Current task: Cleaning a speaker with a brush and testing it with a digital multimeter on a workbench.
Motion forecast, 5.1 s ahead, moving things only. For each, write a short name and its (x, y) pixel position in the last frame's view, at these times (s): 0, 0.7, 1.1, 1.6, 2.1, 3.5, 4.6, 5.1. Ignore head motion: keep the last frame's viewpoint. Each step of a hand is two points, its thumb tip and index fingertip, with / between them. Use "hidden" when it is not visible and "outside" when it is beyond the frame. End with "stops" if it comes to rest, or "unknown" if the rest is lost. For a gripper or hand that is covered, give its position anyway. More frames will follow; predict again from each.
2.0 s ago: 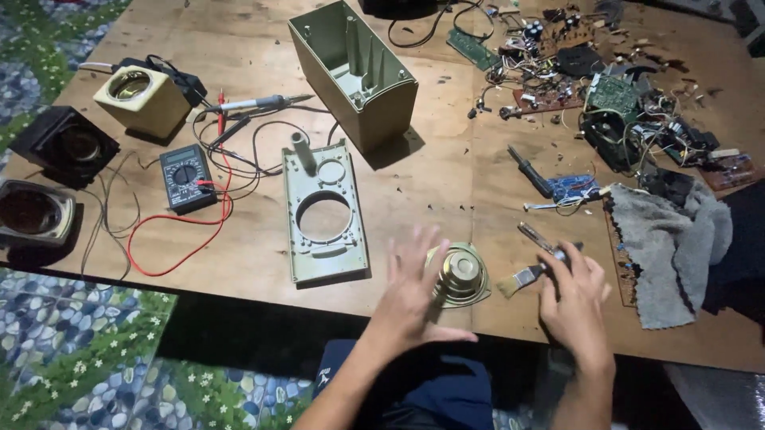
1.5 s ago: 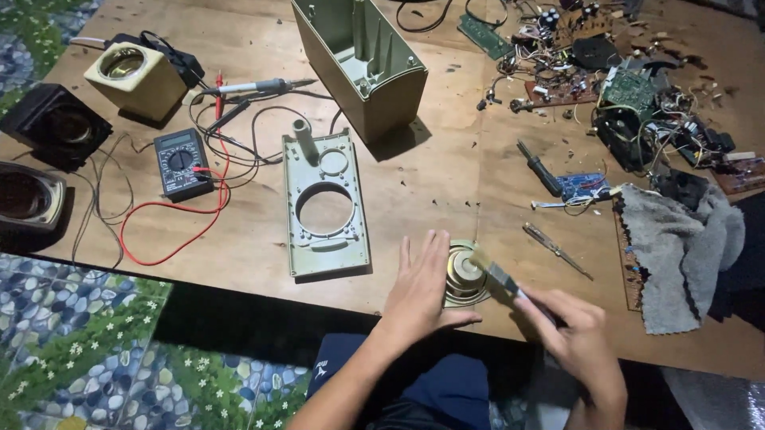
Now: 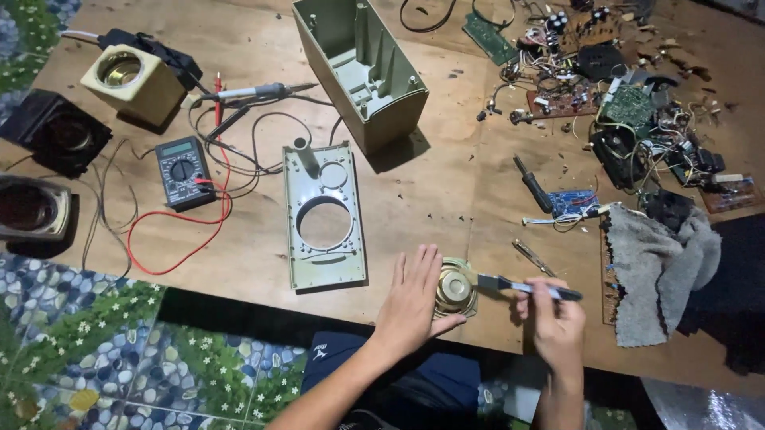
small paintbrush with white and black handle: (521, 287) (537, 242) (507, 250) (506, 265) (518, 278) (518, 292) (519, 298) (516, 311)
left hand: (466, 319)/(440, 255) (468, 313)/(441, 252) (467, 312)/(439, 251) (463, 312)/(437, 251) (463, 310)/(437, 250) (431, 311)/(433, 269) (474, 315)/(470, 282) (486, 316)/(453, 267)
right hand: (542, 282)/(531, 281) (534, 260)/(522, 260) (526, 257)/(517, 259) (534, 267)/(528, 270) (542, 284)/(532, 286) (531, 323)/(527, 321) (530, 337)/(520, 333) (529, 347)/(520, 340)

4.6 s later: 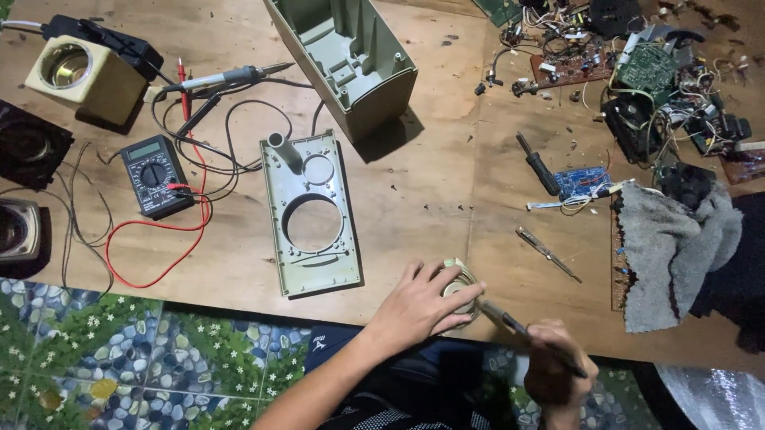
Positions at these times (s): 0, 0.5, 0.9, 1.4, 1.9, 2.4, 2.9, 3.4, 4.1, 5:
small paintbrush with white and black handle: (524, 331) (524, 347) (523, 330) (527, 337) (518, 354) (513, 368) (539, 329) (530, 348) (531, 344) (543, 290)
left hand: (475, 322)/(470, 287) (488, 326)/(452, 272) (462, 283)/(451, 277) (461, 283)/(452, 263) (474, 295)/(473, 280) (475, 303)/(471, 280) (477, 305)/(471, 283) (468, 300)/(469, 283) (454, 320)/(444, 255) (453, 316)/(446, 260)
right hand: (536, 344)/(525, 338) (535, 356)/(525, 347) (536, 339)/(527, 336) (536, 340)/(528, 333) (528, 373)/(513, 357) (523, 392)/(512, 349) (552, 346)/(547, 338) (523, 349)/(514, 346) (562, 339)/(536, 333) (583, 274)/(598, 264)

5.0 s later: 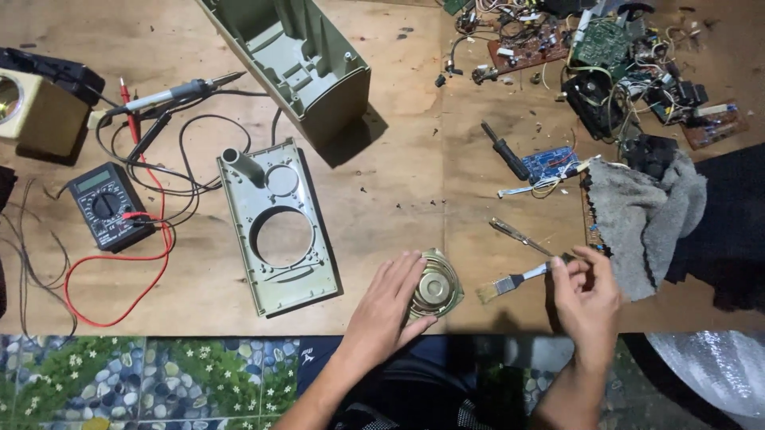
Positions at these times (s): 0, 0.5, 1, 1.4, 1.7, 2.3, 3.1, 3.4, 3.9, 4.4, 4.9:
digital multimeter: (110, 208) (110, 208) (110, 208) (110, 208) (121, 228) (90, 251) (101, 225) (102, 229) (89, 258) (50, 308) hidden
red test probe with lead: (130, 115) (130, 115) (130, 115) (130, 115) (126, 139) (82, 165) (126, 164) (122, 173) (110, 231) outside outside
black test probe with lead: (149, 135) (149, 135) (149, 135) (149, 135) (149, 135) (149, 135) (149, 135) (149, 135) (164, 188) (129, 216) (92, 254)
left hand: (437, 318)/(424, 263) (432, 336)/(423, 286) (144, 274)/(61, 282) (166, 264)/(158, 274) (191, 294)/(190, 304) (194, 279)/(158, 282) (180, 235)/(169, 240) (191, 238)/(167, 248) (164, 272)/(178, 281) (4, 348)/(50, 343) (37, 391)/(60, 370)
right hand: (560, 258)/(574, 246) (524, 261)/(529, 243) (501, 255)/(500, 243) (494, 256)/(496, 243) (469, 268)/(471, 250) (378, 315)/(370, 304) (379, 326)/(371, 314) (375, 330)/(369, 318) (374, 329)/(369, 317) (285, 329)/(269, 311) (152, 269)/(125, 212)

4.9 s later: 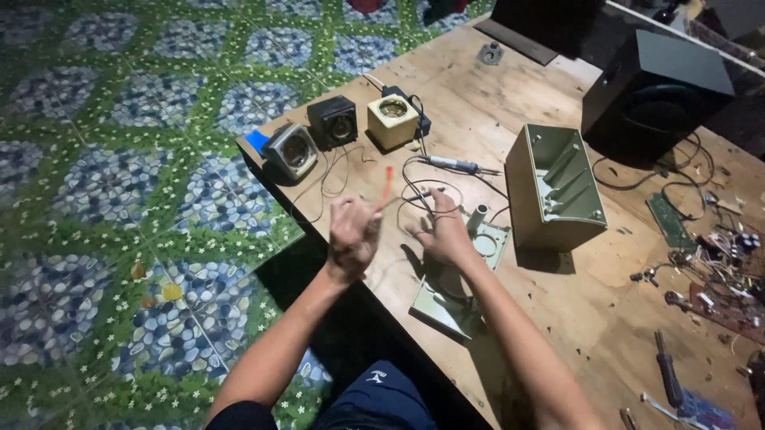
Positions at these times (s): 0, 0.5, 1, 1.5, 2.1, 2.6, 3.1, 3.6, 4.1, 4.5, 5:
red test probe with lead: (387, 183) (399, 194) (444, 166) (506, 214) (565, 270) (539, 295) (495, 305) (472, 319) (450, 332) (466, 331) (490, 328)
black test probe with lead: (428, 193) (423, 199) (450, 237) (493, 300) (502, 305) (522, 324) (503, 326) (486, 328) (470, 353) (485, 358) hidden
left hand: (387, 221)/(383, 223) (396, 226)/(392, 228) (380, 230)/(377, 233) (414, 245)/(411, 247) (477, 246)/(475, 234) (534, 314)/(540, 302) (504, 289)/(512, 307) (467, 297)/(466, 325) (453, 304)/(477, 327) (485, 321)/(466, 326) (507, 333)/(510, 337)
right hand: (407, 224)/(423, 191) (403, 196)/(419, 172) (442, 133)/(430, 138) (508, 230)/(502, 223) (572, 274)/(574, 266) (547, 308)/(544, 296) (504, 339)/(501, 293) (406, 240)/(413, 237) (404, 242)/(406, 245) (434, 249)/(433, 231) (493, 336)/(488, 326)

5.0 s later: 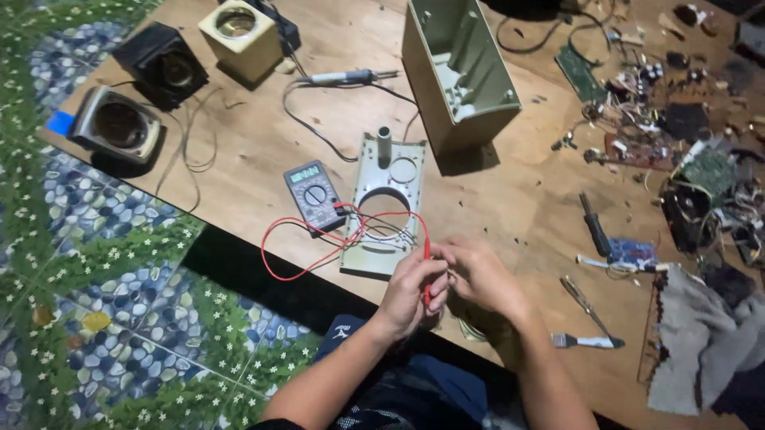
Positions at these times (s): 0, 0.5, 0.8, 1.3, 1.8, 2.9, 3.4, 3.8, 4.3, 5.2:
brass-coloured speaker driver: (473, 327) (473, 327) (473, 327) (488, 288) (487, 239) stops
red test probe with lead: (427, 277) (416, 271) (394, 264) (425, 292) (411, 285) (462, 333) (469, 341) (462, 329) (413, 281) (443, 264)
black test probe with lead: hidden hidden hidden (436, 311) (505, 353) hidden (512, 355) (521, 349) (530, 343) (483, 290)
left hand: (449, 261)/(452, 265) (423, 266)/(419, 287) (411, 266)/(392, 295) (417, 253)/(438, 289) (413, 261)/(425, 286) (479, 333)/(478, 350) (481, 347)/(446, 358) (477, 336)/(455, 352) (432, 281)/(445, 294) (446, 262)/(442, 267)
right hand: (436, 268)/(429, 257) (438, 308)/(434, 304) (448, 357)/(456, 369) (483, 322)/(512, 294) (542, 352)/(536, 349) (563, 429)/(553, 388) (547, 408)/(526, 395) (471, 352)/(476, 342) (547, 373)/(568, 366) (490, 303)/(492, 292)

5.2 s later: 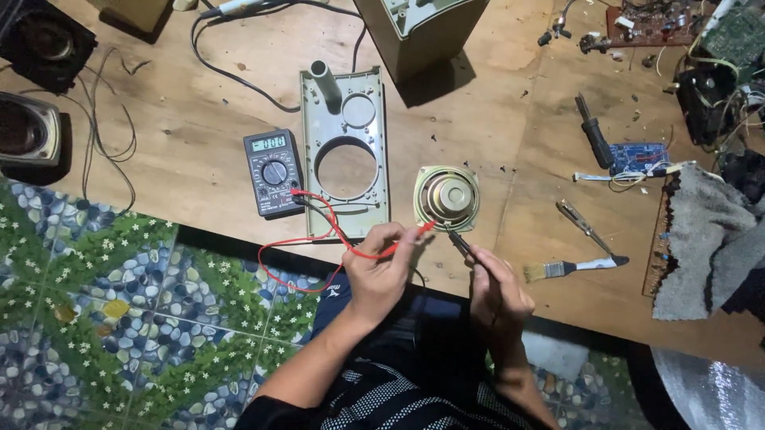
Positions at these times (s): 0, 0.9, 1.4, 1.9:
left hand: (416, 233)/(412, 238) (432, 229)/(420, 250) stops

